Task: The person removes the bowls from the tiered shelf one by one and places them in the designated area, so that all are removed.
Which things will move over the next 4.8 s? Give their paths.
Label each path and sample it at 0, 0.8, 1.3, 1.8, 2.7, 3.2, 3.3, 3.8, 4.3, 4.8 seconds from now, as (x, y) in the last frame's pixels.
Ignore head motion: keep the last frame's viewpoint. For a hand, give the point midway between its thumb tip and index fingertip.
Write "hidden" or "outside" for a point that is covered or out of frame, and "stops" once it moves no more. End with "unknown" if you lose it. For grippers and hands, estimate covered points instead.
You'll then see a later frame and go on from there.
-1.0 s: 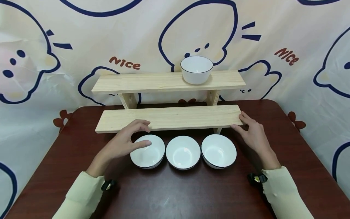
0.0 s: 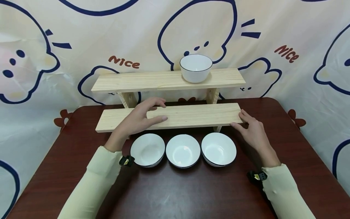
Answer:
white bowl with dark rim: (196, 68) (196, 68) (196, 68) (196, 68) (196, 68) (196, 68) (196, 69) (194, 70) (186, 73) (177, 75)
left hand: (162, 113) (178, 91) (182, 76) (184, 71) (187, 71) (187, 72) (186, 71) (185, 74) (176, 77) (167, 80)

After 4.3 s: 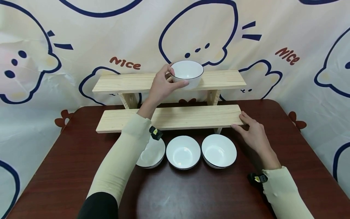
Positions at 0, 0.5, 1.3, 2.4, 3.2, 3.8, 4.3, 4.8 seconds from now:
white bowl with dark rim: (186, 74) (178, 77) (163, 80) (146, 87) (130, 99) (125, 112) (124, 121) (120, 128)
left hand: (177, 79) (167, 81) (153, 85) (135, 96) (119, 109) (113, 122) (110, 131) (106, 139)

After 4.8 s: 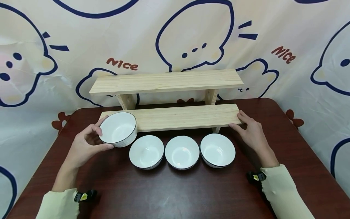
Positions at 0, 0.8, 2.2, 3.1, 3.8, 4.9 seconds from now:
white bowl with dark rim: (118, 129) (112, 138) (111, 150) (111, 153) stops
left hand: (104, 140) (98, 149) (96, 161) stops

